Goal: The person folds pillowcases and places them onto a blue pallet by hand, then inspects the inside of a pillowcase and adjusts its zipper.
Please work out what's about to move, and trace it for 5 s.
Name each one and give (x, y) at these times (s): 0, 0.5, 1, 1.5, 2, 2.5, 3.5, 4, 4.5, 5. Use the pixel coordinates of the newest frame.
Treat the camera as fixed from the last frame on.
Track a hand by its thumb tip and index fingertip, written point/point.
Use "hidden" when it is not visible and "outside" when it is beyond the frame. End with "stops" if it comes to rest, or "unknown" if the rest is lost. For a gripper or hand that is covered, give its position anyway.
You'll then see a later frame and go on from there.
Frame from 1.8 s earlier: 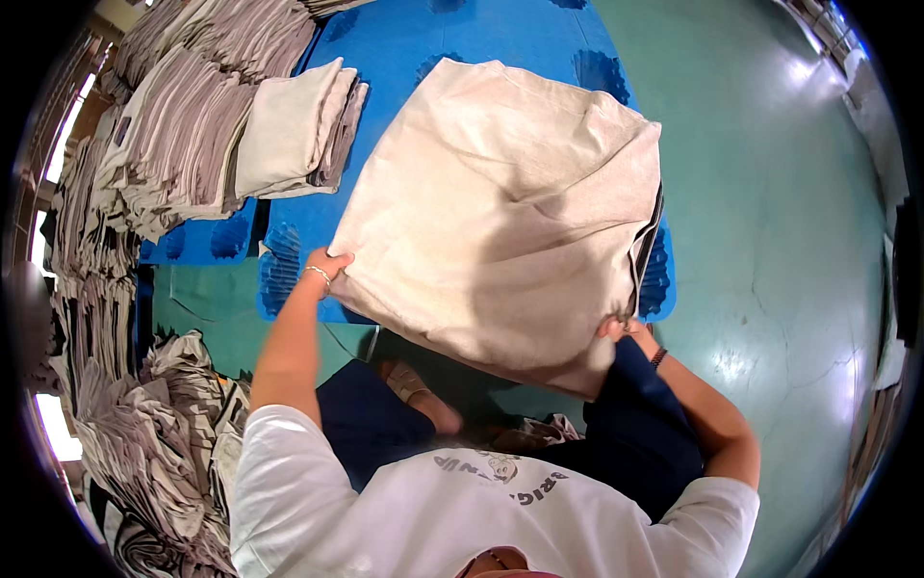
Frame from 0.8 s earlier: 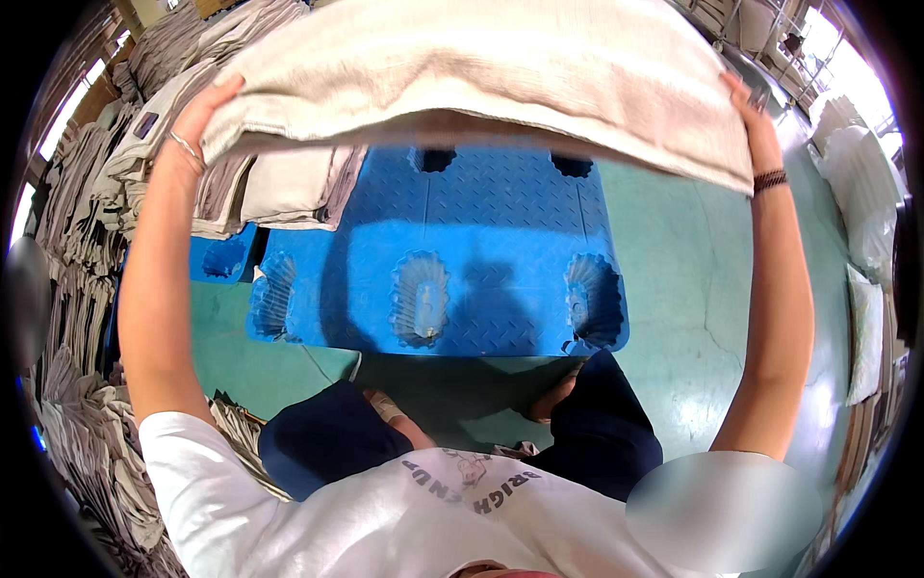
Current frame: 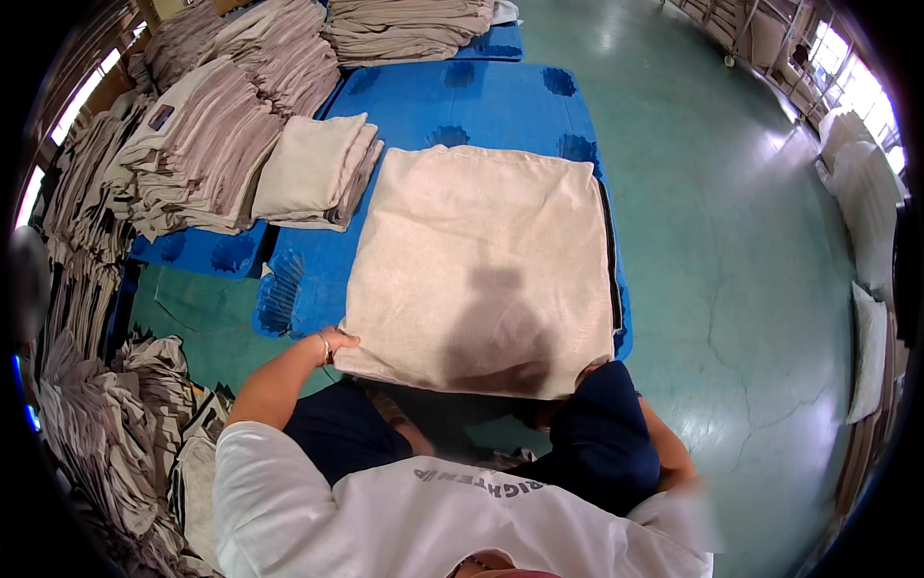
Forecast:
beige pillowcase with black zipper: (484, 267) (488, 298) (490, 292) (489, 264) (494, 316) (486, 338) (470, 332) stops
small thread snips: (671, 311) (688, 355) (699, 325) (673, 333) (652, 339) (677, 324) (555, 350) stops
left hand: (360, 341)/(352, 332) (345, 368)/(352, 335) (310, 276)/(329, 276) (361, 301)/(362, 306) (359, 363)/(355, 359) (350, 343)/(344, 332) (420, 279)/(411, 277) (387, 279)/(392, 289) (383, 283)/(377, 280) (385, 293)/(393, 290)
right hand: (602, 370)/(595, 364) (669, 364)/(663, 356) (701, 295)/(691, 286) (622, 288)/(630, 286) (634, 342)/(636, 342) (660, 327)/(659, 322) (549, 359)/(548, 366) (554, 361)/(550, 367) (553, 359)/(550, 367) (561, 361)/(552, 366)

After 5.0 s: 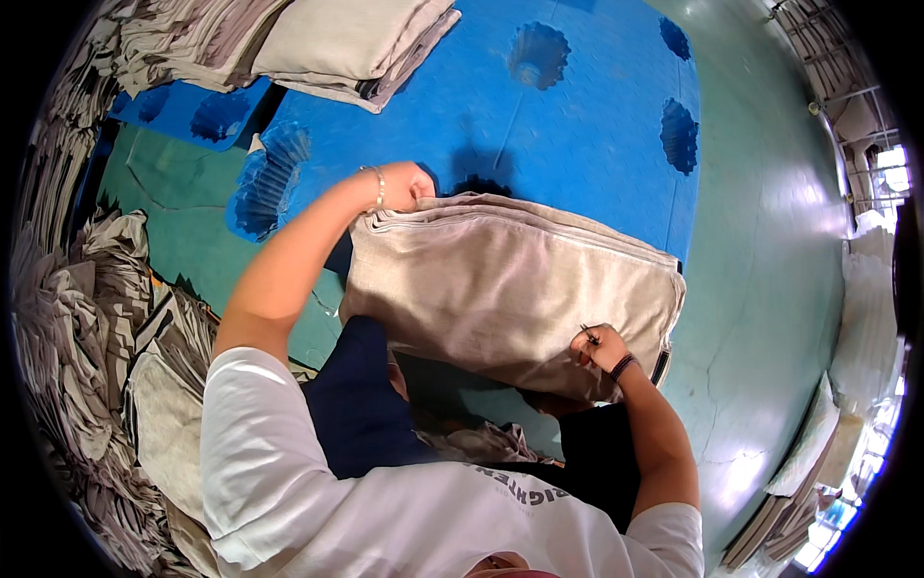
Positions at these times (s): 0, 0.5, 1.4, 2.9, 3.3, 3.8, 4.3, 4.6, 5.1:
small thread snips: (589, 335) (589, 335) (588, 335) (557, 250) (549, 234) (550, 233) (542, 230) stops
left hand: (414, 209)/(425, 207) (402, 174)/(403, 170) (520, 198)/(507, 207) (515, 204)/(507, 206) (526, 212)/(520, 215) (520, 210)/(514, 209) (513, 193)/(510, 192) (509, 211)/(503, 210) (515, 205)/(506, 207)
right hand: (587, 347)/(576, 349) (586, 346)/(575, 349) (581, 345)/(574, 349) (552, 259)/(562, 243) (546, 245)/(553, 229) (545, 245)/(551, 226) (532, 238)/(537, 221) stops

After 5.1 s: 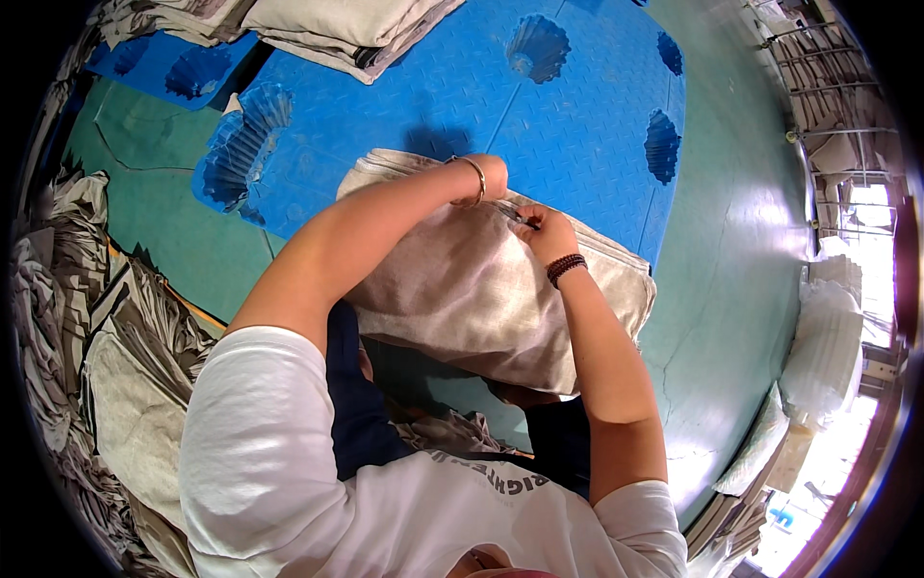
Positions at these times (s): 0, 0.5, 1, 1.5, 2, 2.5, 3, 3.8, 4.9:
beige pillowcase with black zipper: (481, 283) (483, 281) (484, 275) (473, 273) (472, 279) (470, 274) (475, 272) (464, 272) (475, 264)
small thread snips: (520, 217) (527, 209) (594, 310) (632, 377) (625, 367) (619, 358) (616, 357) (617, 363) (654, 285)
left hand: (498, 195)/(488, 196) (501, 186)/(493, 187) (381, 138)/(378, 139) (233, 296)/(228, 282) (341, 279)/(341, 267) (343, 156)/(348, 148) (371, 138)/(365, 146) (333, 158)/(345, 134) (377, 206)/(398, 180)
right hand: (516, 227)/(521, 213) (518, 208)/(521, 201) (636, 296)/(643, 290) (627, 377)/(632, 368) (605, 362)/(625, 354) (605, 364)/(614, 363) (603, 364)/(613, 365) (603, 359)/(613, 355) (646, 280)/(642, 284)

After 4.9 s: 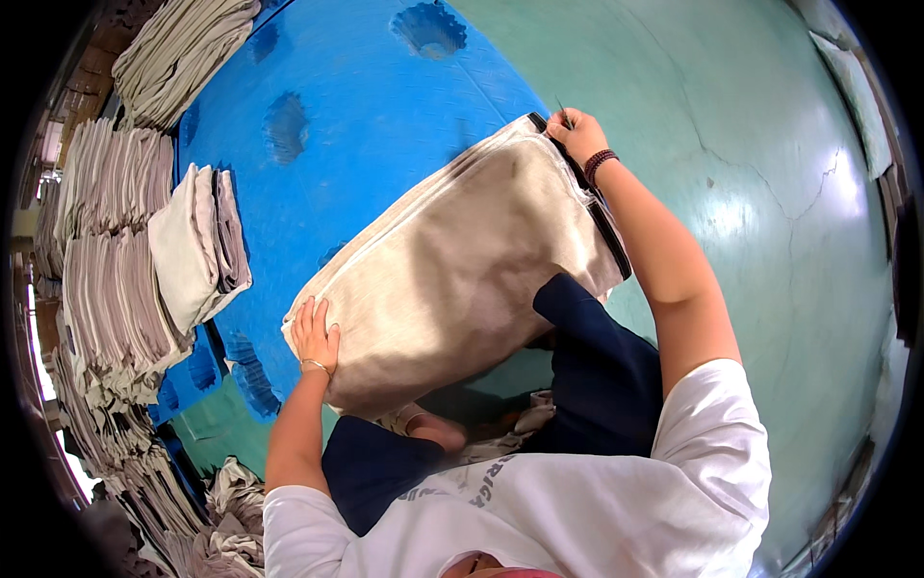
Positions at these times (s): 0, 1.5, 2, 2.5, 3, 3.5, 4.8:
beige pillowcase with black zipper: (455, 267) (452, 263) (406, 260) (403, 260) (405, 232) (446, 203) (347, 294)
small thread snips: (564, 117) (580, 190) (551, 150) (387, 331) (508, 215) (547, 192) hidden
left hand: (333, 329)/(324, 303) (332, 389)/(329, 378) (281, 368)/(286, 348) (259, 374)/(278, 358) (317, 205)/(323, 181) (538, 290)/(542, 240) (310, 359)/(313, 367)
right hand: (551, 124)/(554, 130) (560, 209)/(574, 185) (539, 167)/(547, 150) (394, 344)/(375, 340) (499, 193)/(484, 190) (533, 210)/(545, 172) (416, 293)/(419, 282)

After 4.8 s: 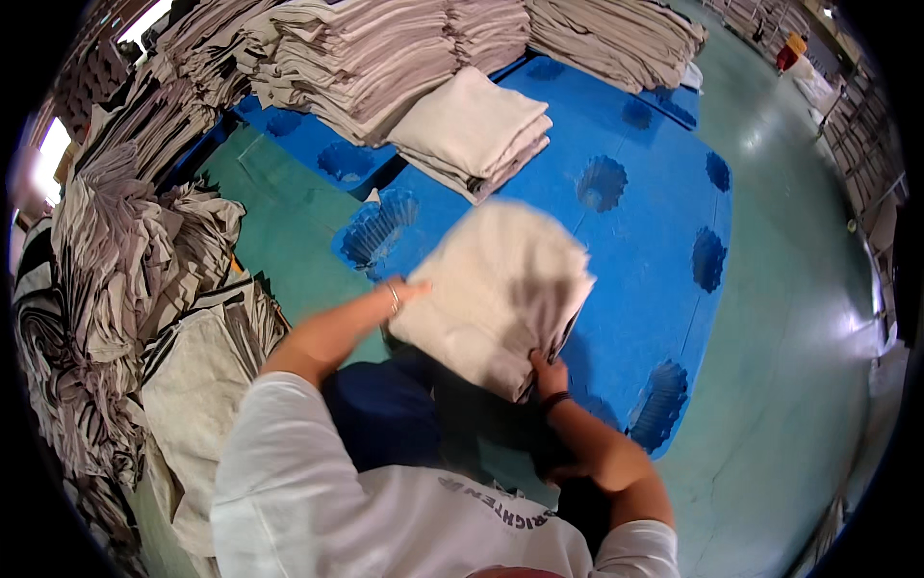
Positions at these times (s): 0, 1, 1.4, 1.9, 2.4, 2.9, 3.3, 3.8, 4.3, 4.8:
beige pillowcase with black zipper: (494, 296) (513, 162) (465, 95) (455, 110) stops
beige pillowcase with black zipper: (195, 412) (195, 412) (195, 412) (195, 412) (195, 412) (209, 450) (209, 450) (199, 452) (138, 427) (165, 384)
small thread snips: hidden (617, 204) (547, 148) (618, 399) (602, 410) (596, 415) (596, 418) (581, 416) (390, 341) hidden
left hand: (432, 288)/(410, 289) (386, 129)/(387, 123) (380, 107)/(378, 119) (373, 276)/(375, 276) (303, 399)/(291, 387) (311, 543)/(322, 515) (299, 512)/(299, 488) (235, 435)/(229, 426) (110, 401)/(107, 385) unknown
right hand: (535, 356)/(539, 352) (582, 191)/(592, 175) (520, 154)/(540, 162) (605, 407)/(604, 404) (595, 418)/(593, 416) (592, 426)/(589, 423) (589, 428)/(587, 424) (575, 425)/(572, 421) (383, 363)/(364, 319) (377, 327)/(381, 304)

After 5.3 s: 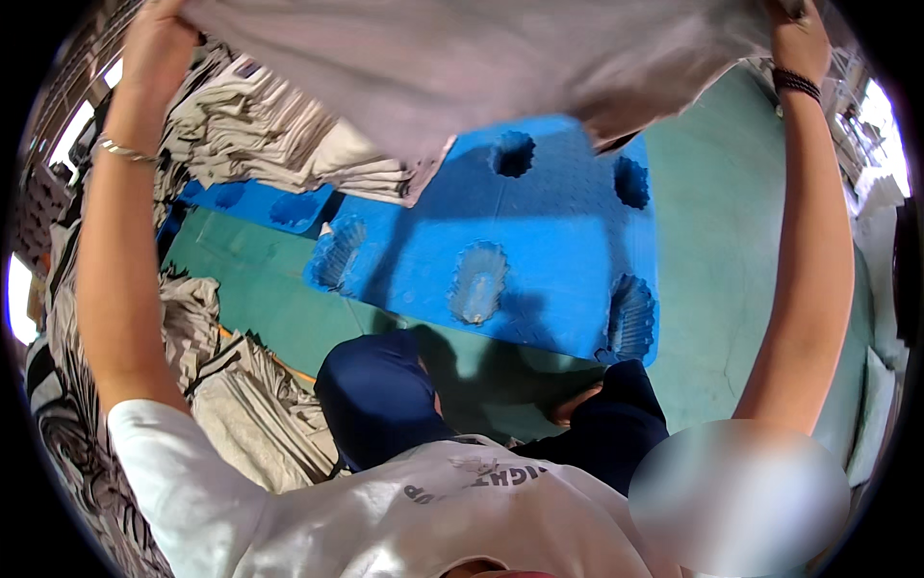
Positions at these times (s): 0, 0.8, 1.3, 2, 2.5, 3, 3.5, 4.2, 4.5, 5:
beige pillowcase with black zipper: (469, 61) (538, 229) (545, 238) (492, 262) (525, 256) (538, 253) stops
small thread snips: hidden (646, 339) (629, 335) (618, 323) (609, 314) (634, 315) (654, 305) (616, 321) (629, 309) (633, 305)
left hand: outside (358, 282)/(358, 283) (404, 271)/(389, 263) (329, 253)/(319, 247) (510, 318)/(525, 298) (579, 349)/(586, 332) (586, 331)/(589, 327) (606, 302)/(607, 311) (607, 304)/(608, 312) (608, 310)/(608, 318)
right hand: outside (637, 335)/(639, 333) (610, 331)/(625, 331) (600, 374)/(596, 376) (596, 312)/(604, 319) (622, 313)/(617, 319) (641, 303)/(639, 305) (614, 325)/(621, 317) (632, 319)/(637, 307) (633, 314)/(641, 306)

